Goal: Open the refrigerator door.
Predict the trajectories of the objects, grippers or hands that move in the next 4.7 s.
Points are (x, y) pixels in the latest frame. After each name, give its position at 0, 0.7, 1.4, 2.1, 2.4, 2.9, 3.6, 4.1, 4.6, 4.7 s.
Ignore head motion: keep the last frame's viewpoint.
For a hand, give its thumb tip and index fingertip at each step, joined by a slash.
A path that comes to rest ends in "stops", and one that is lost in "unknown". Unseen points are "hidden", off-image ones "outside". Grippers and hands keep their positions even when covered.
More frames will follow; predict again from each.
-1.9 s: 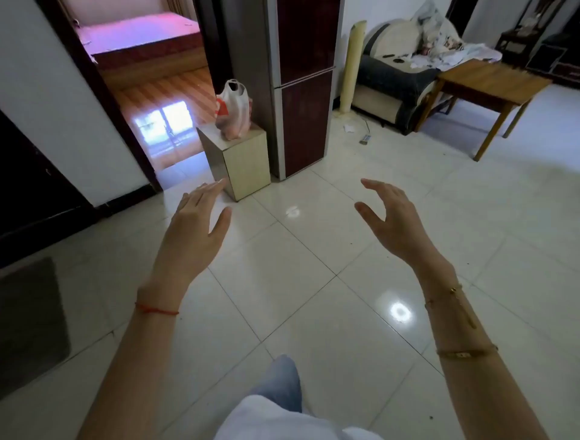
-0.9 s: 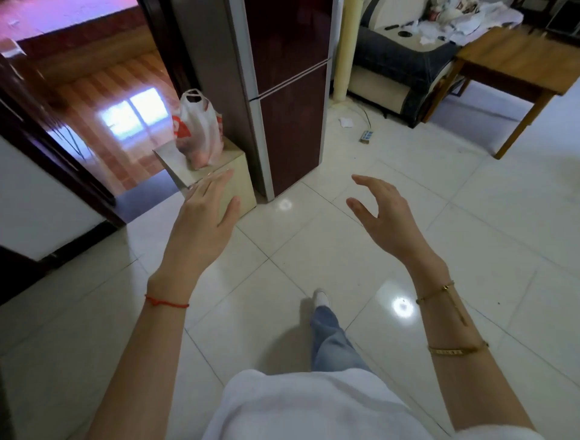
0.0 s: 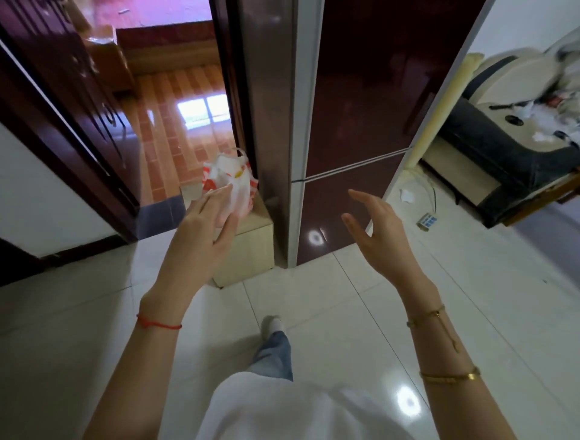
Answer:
maroon upper refrigerator door: (381, 82) (381, 82) (381, 82) (418, 25) (427, 37) (455, 68) (524, 76) (552, 42) (571, 27) (572, 23)
left hand: (234, 214)/(229, 188) (261, 130)/(258, 114) (298, 99)/(283, 87) (292, 96)/(293, 92) (315, 112)/(316, 117) (369, 89)/(367, 63) (469, 114)/(489, 73) (574, 129)/outside outside outside
right hand: (344, 215)/(350, 192) (332, 139)/(339, 123) (308, 49)/(317, 10) (301, 43)/outside (318, 57)/(346, 18) (398, 89)/(442, 34) (568, 128)/outside outside outside outside

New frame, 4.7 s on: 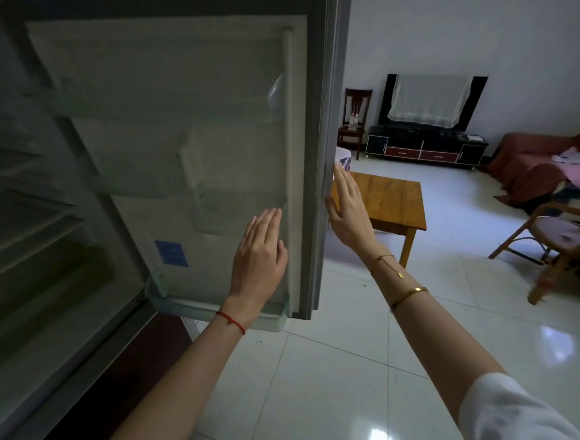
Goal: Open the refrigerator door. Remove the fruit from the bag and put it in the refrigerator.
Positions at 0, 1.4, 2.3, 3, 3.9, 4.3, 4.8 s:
maroon upper refrigerator door: (198, 159) (185, 141) (199, 143) (170, 262) stops
left hand: (278, 241)/(274, 210) (297, 165)/(288, 144) (286, 188)/(271, 170) (224, 361)/(186, 353) outside outside outside
right hand: (328, 195)/(337, 164) (299, 126)/(296, 117) (307, 154)/(303, 137) (259, 257)/(238, 238) outside outside outside

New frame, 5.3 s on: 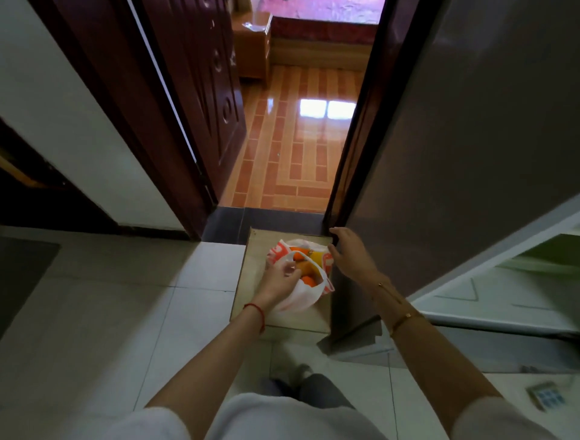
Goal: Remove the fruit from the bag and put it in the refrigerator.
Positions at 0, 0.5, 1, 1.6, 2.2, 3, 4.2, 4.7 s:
white and red plastic bag: (301, 275) (297, 275) (292, 282) (287, 329) (337, 387) (506, 360) (499, 302) (508, 319)
yellow apple: (316, 259) (316, 259) (305, 273) (291, 346) outside outside outside outside
orange: (300, 254) (300, 254) (309, 264) (318, 329) (383, 437) outside outside outside
orange: hidden hidden hidden (264, 368) hidden hidden outside (576, 386)
red bell pepper: hidden hidden (289, 264) (292, 318) (353, 414) outside (579, 318) (567, 316)
left hand: (300, 270)/(299, 263) (310, 260)/(306, 257) (272, 262)/(268, 251) (257, 315)/(250, 290) (335, 424)/(332, 391) outside outside outside
right hand: (326, 247)/(329, 230) (313, 252)/(317, 252) (320, 233)/(315, 231) (340, 299)/(331, 288) outside/(455, 429) outside outside outside

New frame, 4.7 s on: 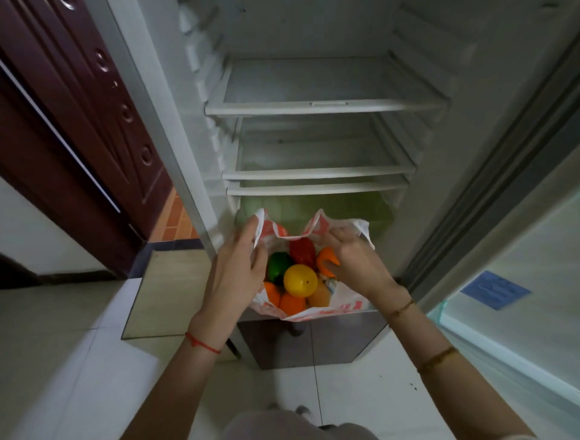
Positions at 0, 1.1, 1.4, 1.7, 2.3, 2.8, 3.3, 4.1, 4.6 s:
white and red plastic bag: (304, 270) (317, 266) (318, 266) (314, 262) (308, 260) (313, 262) (316, 263) (317, 261) (316, 258)
yellow apple: (300, 280) (295, 283) (296, 252) (294, 133) (250, 68) stops
orange: (327, 261) (327, 261) (327, 261) (327, 261) (327, 261) (327, 261) (325, 261) (318, 117) (300, 68)
left hand: (264, 240)/(264, 212) (261, 254)/(258, 229) (257, 242)/(253, 211) (261, 232)/(255, 199) (258, 219)/(250, 186) (257, 224)/(251, 194) (259, 230)/(254, 197) (265, 215)/(259, 181) (270, 210)/(262, 174)
right hand: (327, 262)/(320, 234) (282, 280)/(303, 268) (288, 249)/(298, 232) (291, 142)/(306, 120) (241, 84)/(266, 51) (291, 173)/(301, 193) (320, 263)/(321, 237) (310, 134)/(332, 99) (286, 81)/(313, 49)

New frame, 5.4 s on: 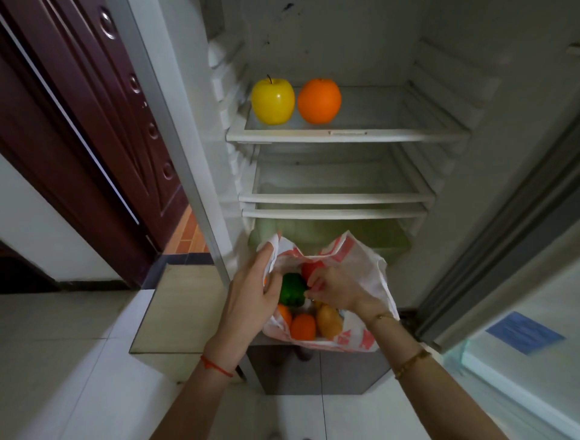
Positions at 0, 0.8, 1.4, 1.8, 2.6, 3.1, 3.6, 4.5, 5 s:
small flattened orange: (304, 327) (302, 305) (378, 119) (363, 103) stops
orange: (284, 315) (284, 315) (284, 315) (284, 315) (284, 315) (283, 314) (288, 315) (321, 235) (422, 88)
left hand: (278, 267)/(279, 234) (272, 271)/(274, 234) (287, 246)/(293, 208) (289, 237)/(290, 201) (269, 257)/(268, 225) (265, 265)/(264, 236) (274, 262)/(274, 230) (292, 246)/(294, 211) (297, 233)/(297, 199)
right hand: (305, 294)/(307, 288) (295, 316)/(301, 284) (363, 133)/(389, 99) (349, 111)/(382, 76) (287, 296)/(300, 309) (285, 315)/(295, 308) (283, 316)/(292, 307) (316, 252)/(322, 217) (400, 104)/(441, 74)

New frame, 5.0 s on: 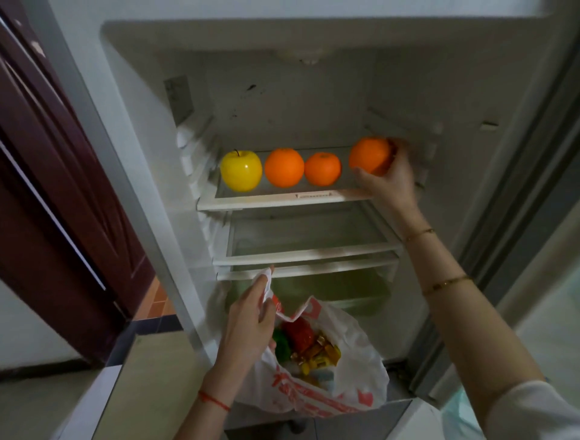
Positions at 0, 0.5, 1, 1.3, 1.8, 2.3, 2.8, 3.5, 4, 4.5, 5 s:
orange: (371, 157) (364, 165) (346, 172) stops
orange: (252, 357) (252, 357) (252, 357) (252, 357) (270, 333) (290, 308) (361, 205) (369, 167) (365, 169) stops
red bell pepper: (299, 333) (299, 333) (299, 333) (299, 333) (299, 333) (299, 333) (299, 333) (299, 333) (299, 333) (294, 330) (287, 328)
left hand: (273, 298)/(270, 263) (268, 298)/(261, 264) (239, 320)/(237, 284) (233, 329)/(237, 290) (239, 325)/(239, 291) (256, 310)/(258, 273) (274, 301)/(273, 265) (271, 290)/(269, 254) (264, 301)/(264, 265) (254, 323)/(253, 288) (251, 310)/(250, 270)
right hand: (355, 169)/(386, 142) (352, 176)/(392, 149) (258, 345)/(254, 336) (249, 366)/(242, 339) (246, 341)/(248, 338) (297, 302)/(292, 289) (347, 213)/(374, 192) (352, 168)/(376, 158) (326, 252)/(328, 272) (286, 341)/(303, 317) (280, 347)/(289, 311)

